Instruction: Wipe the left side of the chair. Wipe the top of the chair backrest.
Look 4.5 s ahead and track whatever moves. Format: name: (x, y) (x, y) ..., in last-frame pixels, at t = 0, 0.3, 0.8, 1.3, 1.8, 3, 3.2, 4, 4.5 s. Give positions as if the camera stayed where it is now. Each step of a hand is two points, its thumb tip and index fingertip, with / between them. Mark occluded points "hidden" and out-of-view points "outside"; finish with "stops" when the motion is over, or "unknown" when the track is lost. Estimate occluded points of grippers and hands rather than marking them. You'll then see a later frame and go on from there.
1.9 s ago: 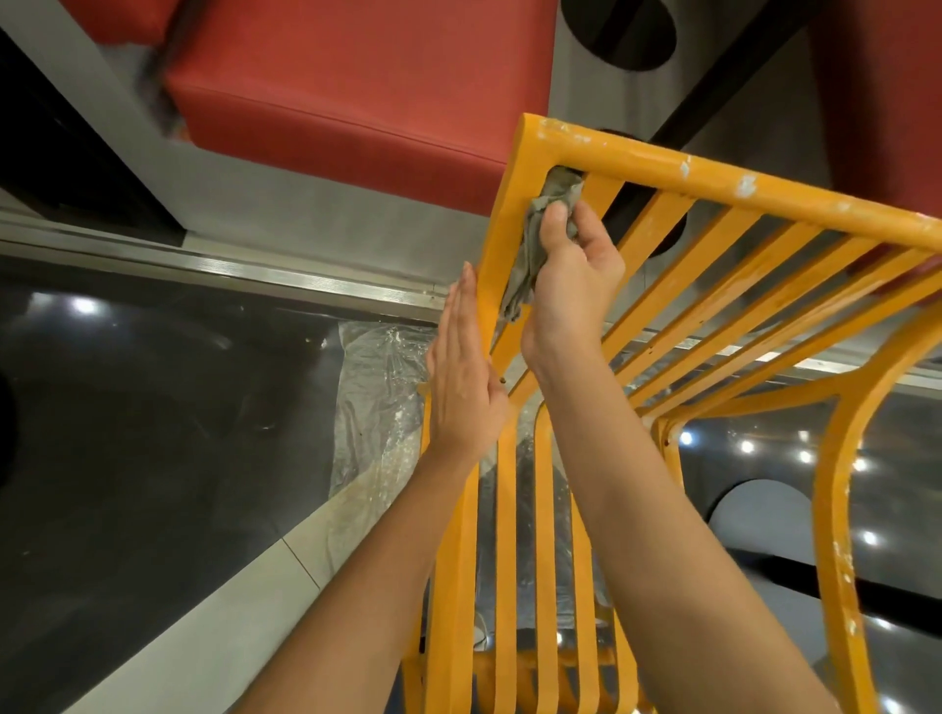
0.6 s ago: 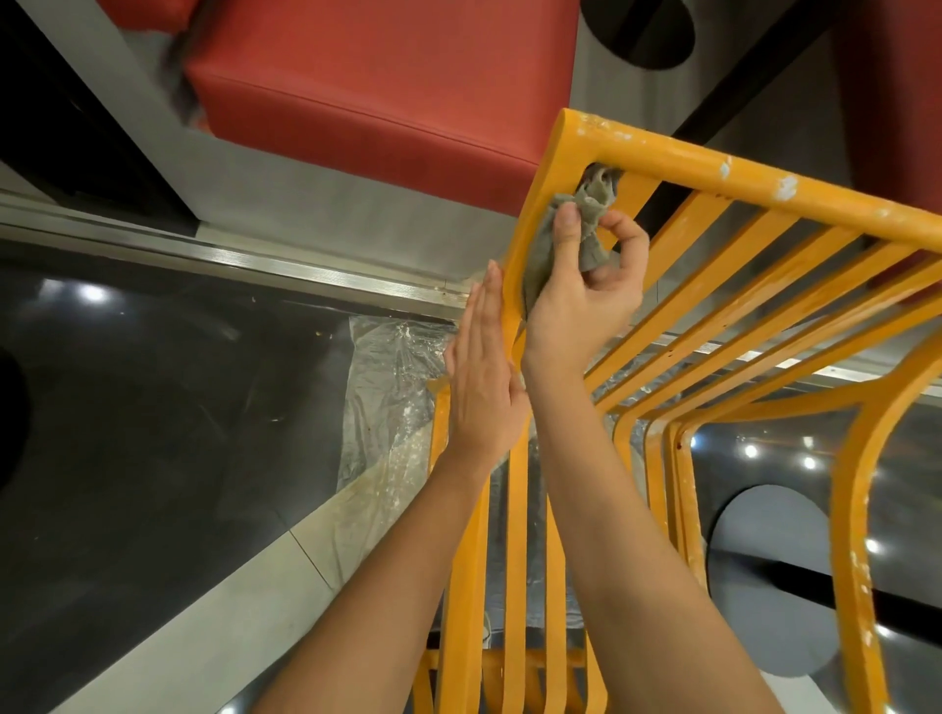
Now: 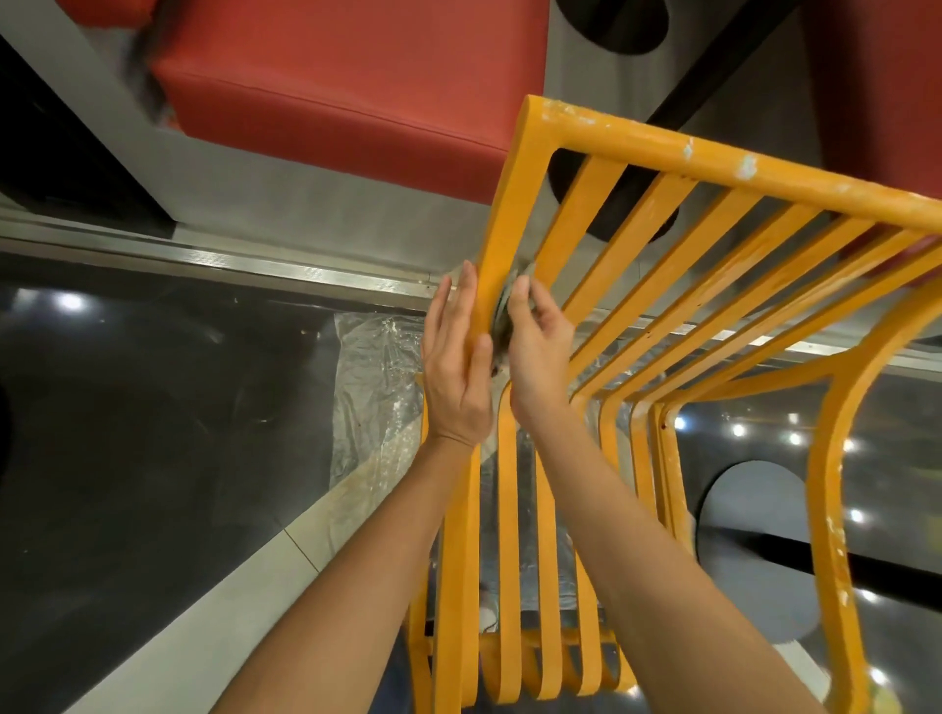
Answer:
gray cleaning cloth: (506, 312) (509, 283) (469, 446) (491, 483) (436, 430) (453, 311) (448, 314) (444, 389) (433, 383)
left hand: (480, 330)/(465, 274) (475, 352)/(463, 303) (456, 430)/(452, 379) (421, 448)/(434, 421) (417, 411)/(431, 392) (447, 325)/(467, 327) (443, 353)/(452, 329) (440, 430)/(440, 392) (420, 369)/(447, 342)
right hand: (515, 284)/(506, 318) (511, 274)/(511, 254) (474, 436)/(482, 403) (492, 472)/(498, 428) (462, 413)/(457, 370) (476, 382)/(467, 354) (476, 381)/(471, 355) (475, 374)/(489, 350) (482, 376)/(493, 308)

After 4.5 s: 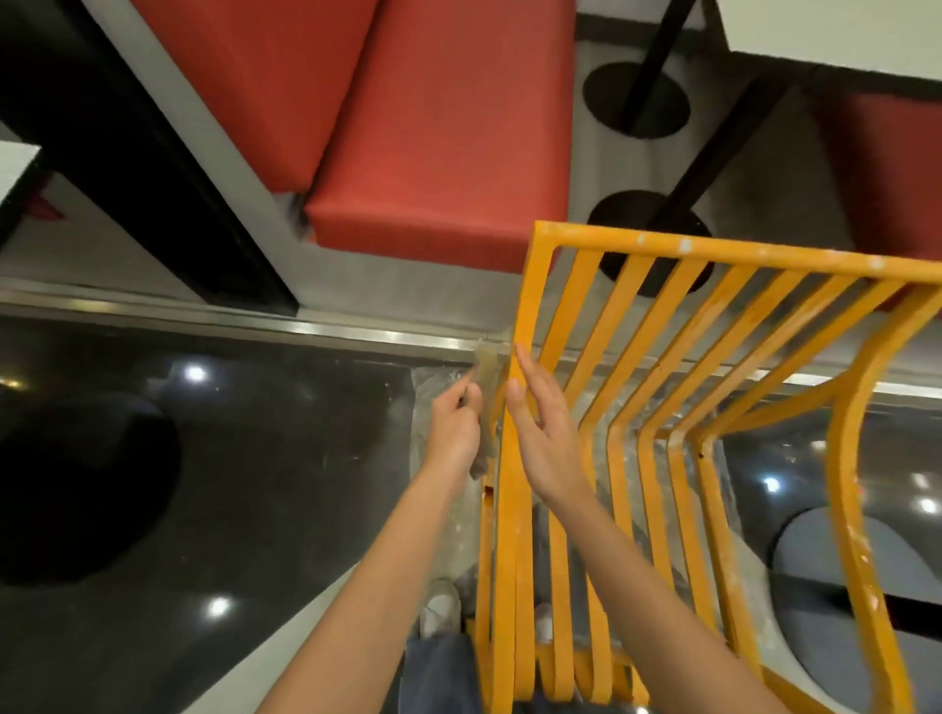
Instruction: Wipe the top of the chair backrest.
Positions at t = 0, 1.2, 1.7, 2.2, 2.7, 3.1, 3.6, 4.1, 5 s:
gray cleaning cloth: (484, 395) (576, 221) (536, 240) (537, 241) (577, 244) (540, 239) (559, 248) (572, 231) (650, 250)
left hand: (476, 385)/(493, 369) (524, 279)/(532, 262) (521, 284)/(527, 262) (524, 284)/(529, 265) (522, 284)/(530, 265) (521, 284)/(526, 264) (523, 284)/(530, 263) (544, 259)/(546, 196) (546, 255)/(588, 224)
right hand: (510, 381)/(518, 345) (589, 218)/(587, 228) (572, 239)/(567, 213) (567, 228)/(565, 228) (605, 230)/(601, 238) (549, 232)/(538, 204) (555, 219)/(562, 231) (585, 243)/(580, 223) (649, 255)/(656, 229)

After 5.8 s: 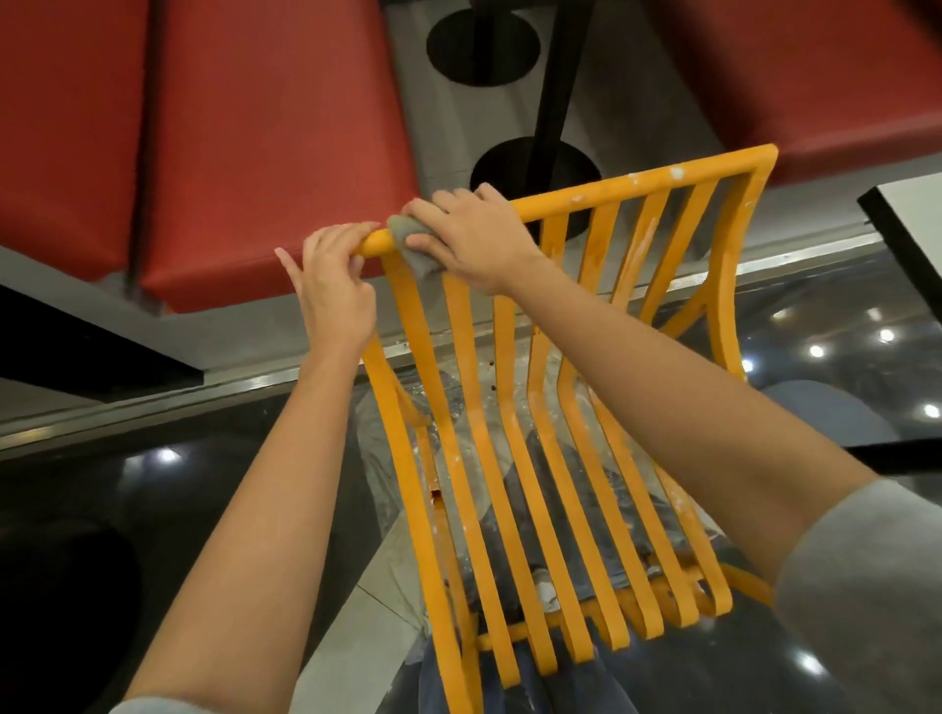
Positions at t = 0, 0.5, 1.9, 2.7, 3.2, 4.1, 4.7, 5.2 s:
gray cleaning cloth: (415, 243) (432, 228) (424, 280) (418, 307) (420, 352) (455, 291) (463, 334) (472, 360)
left hand: (345, 274)/(372, 225) (344, 268)/(372, 222) (359, 328)/(339, 293) (360, 331)/(342, 297) (360, 332)/(342, 298) (394, 239)/(412, 212) stops
right hand: (412, 233)/(420, 211) (443, 242)/(424, 210) (425, 281)/(447, 268) (403, 304)/(420, 301) (411, 339)/(421, 350) (453, 288)/(469, 293) (460, 323)/(478, 333) (472, 360)/(480, 358)

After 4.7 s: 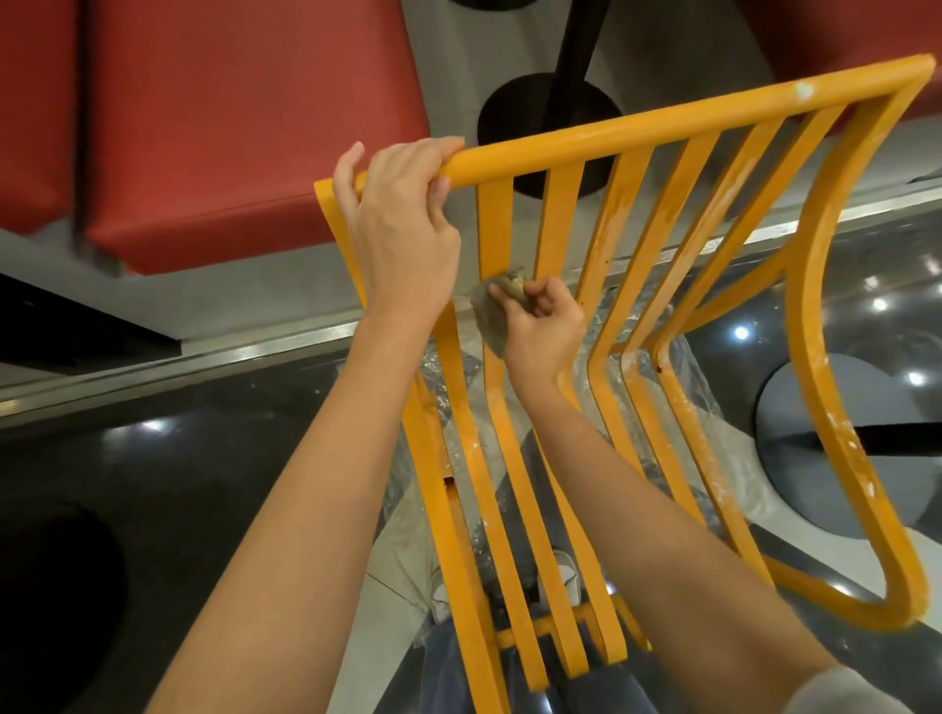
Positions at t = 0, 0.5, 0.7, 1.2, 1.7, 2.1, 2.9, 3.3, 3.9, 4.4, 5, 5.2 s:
gray cleaning cloth: (500, 306) (507, 337) (554, 313) (559, 134) (529, 144) (656, 126) (739, 106) (695, 120) (780, 106) (734, 108) (812, 94) (744, 97)
left hand: (430, 180)/(456, 137) (428, 178)/(457, 135) (432, 175)/(460, 135) (424, 186)/(455, 145) (417, 191)/(449, 144) (620, 122)/(618, 78) (605, 135)/(628, 94) stops
right hand: (496, 291)/(521, 304) (505, 336)/(519, 336) (557, 266)/(575, 269) (578, 98)/(584, 130) (535, 139)/(526, 123) (683, 136)/(660, 89) (747, 114)/(724, 91) (725, 111)/(699, 98) (799, 101)/(787, 77) (755, 63)/(752, 111) (845, 44)/(839, 94) (781, 55)/(769, 101)

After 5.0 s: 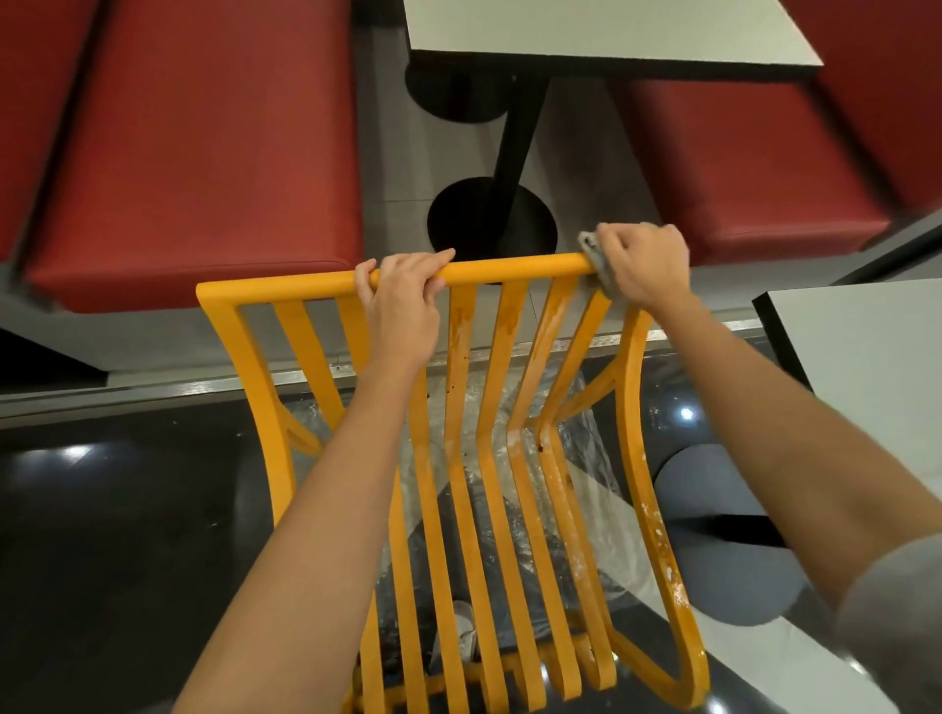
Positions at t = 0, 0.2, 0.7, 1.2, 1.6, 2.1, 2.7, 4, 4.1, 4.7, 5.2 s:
gray cleaning cloth: (596, 259) (550, 254) (538, 267) (568, 265) (381, 269) (357, 273) (259, 280) (603, 260) (615, 256) (398, 336) (419, 340)
left hand: (432, 273)/(449, 247) (431, 274)/(451, 247) (430, 275)/(449, 245) (409, 272)/(424, 239) (332, 293)/(352, 248) (327, 296)/(340, 242) (220, 329)/(214, 258) (394, 277)/(417, 248) (381, 277)/(400, 247) (349, 283)/(367, 258) (348, 284)/(368, 257)
right hand: (611, 231)/(615, 262) (570, 232)/(568, 260) (545, 248)/(545, 257) (578, 242)/(582, 262) (367, 275)/(390, 267) (352, 267)/(368, 276) (243, 283)/(270, 275) (585, 260)/(577, 243) (597, 276)/(603, 255) (407, 344)/(398, 327) (434, 343)/(429, 344)

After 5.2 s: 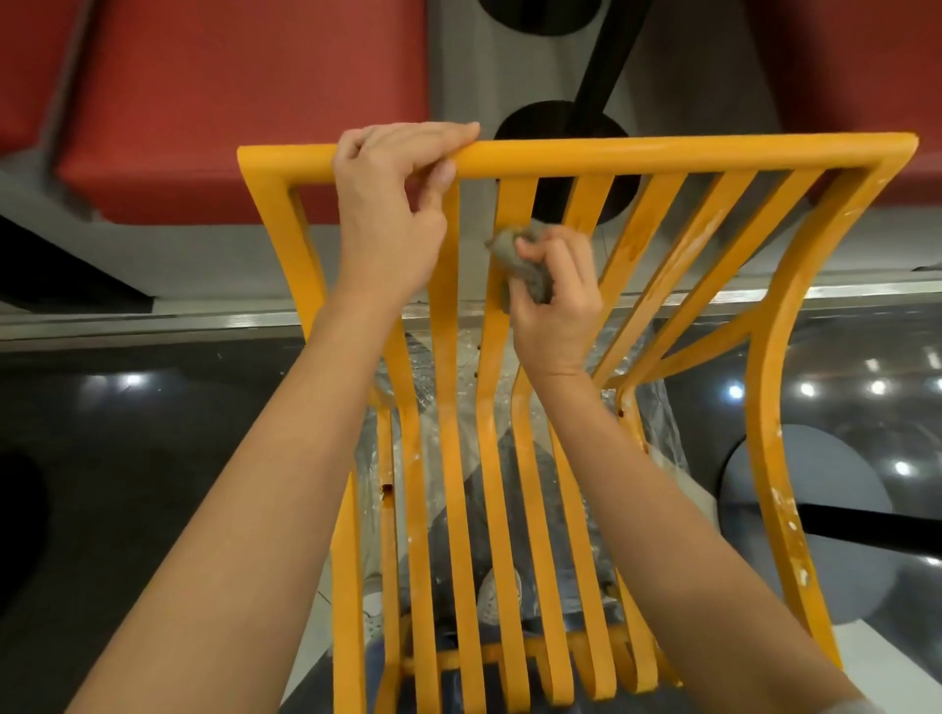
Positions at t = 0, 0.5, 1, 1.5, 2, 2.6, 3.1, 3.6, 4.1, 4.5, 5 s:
gray cleaning cloth: (521, 259) (510, 326) (589, 239) (572, 279) (584, 221) (579, 221) (574, 223) (556, 267) (545, 317) (560, 260) (571, 226)
left hand: (446, 161)/(477, 121) (446, 158)/(475, 121) (590, 136)/(605, 113) (586, 137)/(604, 121) (583, 138)/(601, 120) (584, 139)/(600, 119) (582, 139)/(600, 117) (581, 139)/(601, 120) (584, 137)/(600, 116) (584, 139)/(603, 118) (588, 139)/(607, 119)
right hand: (540, 264)/(535, 264) (521, 323)/(516, 318) (580, 238)/(598, 227) (588, 259)/(594, 261) (598, 214)/(605, 218) (595, 208)/(598, 203) (589, 215)/(581, 206) (564, 262)/(572, 257) (548, 306)/(550, 317) (567, 248)/(566, 255) (597, 201)/(572, 194)

